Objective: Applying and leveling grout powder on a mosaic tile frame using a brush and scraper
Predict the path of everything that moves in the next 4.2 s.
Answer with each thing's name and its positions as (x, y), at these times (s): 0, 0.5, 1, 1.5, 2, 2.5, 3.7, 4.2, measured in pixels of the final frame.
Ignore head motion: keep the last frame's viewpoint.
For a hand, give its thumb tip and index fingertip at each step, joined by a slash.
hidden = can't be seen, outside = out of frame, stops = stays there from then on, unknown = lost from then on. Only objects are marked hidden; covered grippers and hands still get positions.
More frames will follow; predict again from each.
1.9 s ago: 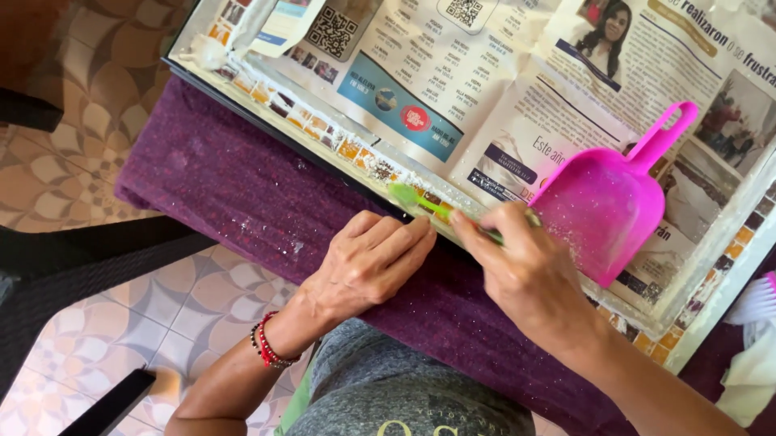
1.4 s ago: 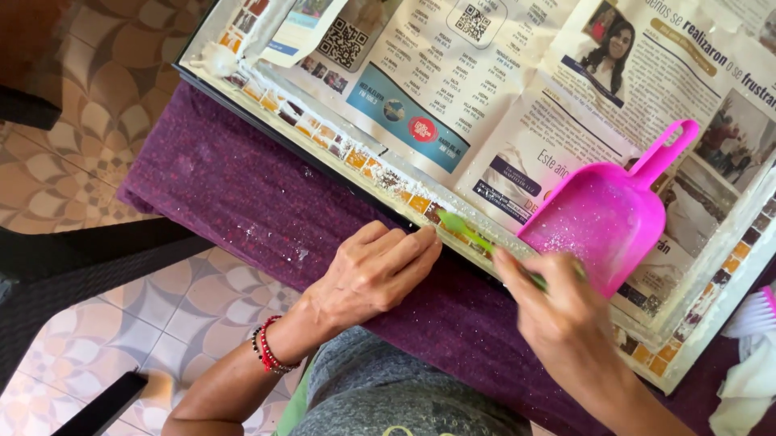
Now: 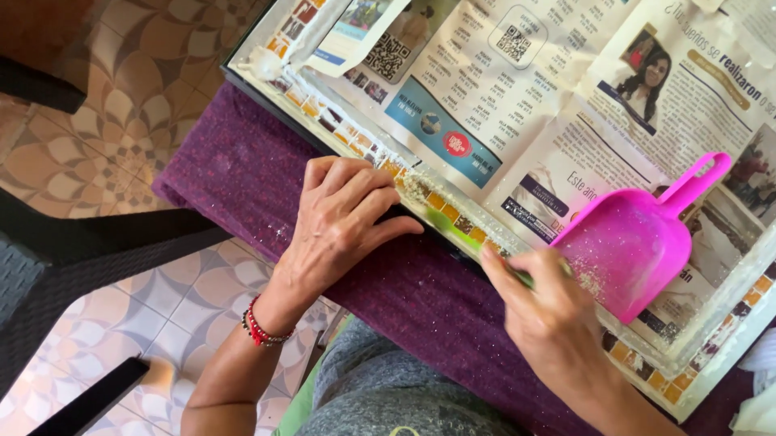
green toothbrush: (483, 251) (482, 250) (451, 215) (559, 318) (538, 297) (565, 324) (628, 327) (628, 327)
left hand: (424, 228)/(399, 201) (424, 227)/(396, 201) (425, 227)/(395, 203) (427, 226)/(401, 199) (431, 222)/(405, 198) (433, 227)/(402, 199) (570, 261)/(585, 263) (575, 302)/(604, 287)
right hand: (515, 269)/(490, 246) (517, 267)/(487, 244) (485, 231)/(448, 213) (585, 336)/(563, 318) (571, 323)/(550, 293) (611, 354)/(588, 327) (745, 372)/outside (762, 353)/outside

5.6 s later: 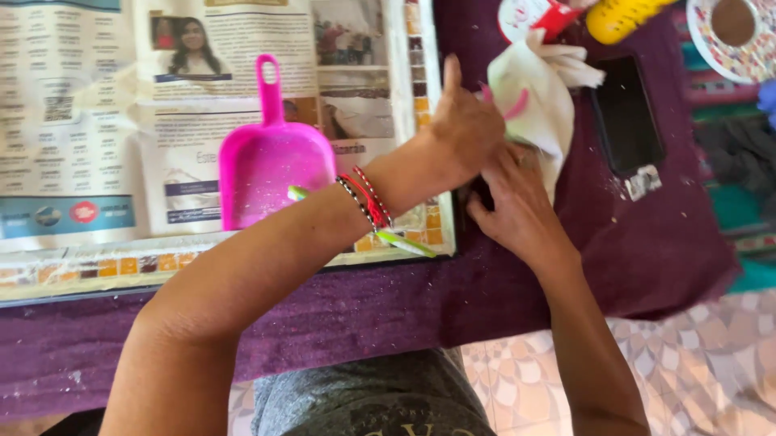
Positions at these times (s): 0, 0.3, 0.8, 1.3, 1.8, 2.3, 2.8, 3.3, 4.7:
white-handled scraper knife: hidden (470, 221) (353, 225) (266, 240) (267, 244) (254, 248) (258, 249) (265, 245) (213, 253)
left hand: (486, 138)/(474, 143) (367, 140)/(432, 146) (176, 296)/(175, 277) (155, 283)/(145, 272) (157, 281)/(146, 270) (155, 279)/(143, 271) (156, 279)/(144, 271) (157, 280)/(146, 270) (149, 282)/(140, 271)
right hand: (478, 196)/(470, 159) (485, 208)/(473, 197) (334, 232)/(352, 212) (267, 239)/(280, 231) (263, 241)/(281, 236) (252, 251)/(269, 244) (256, 248)/(278, 244) (260, 243)/(285, 243) (209, 260)/(222, 252)

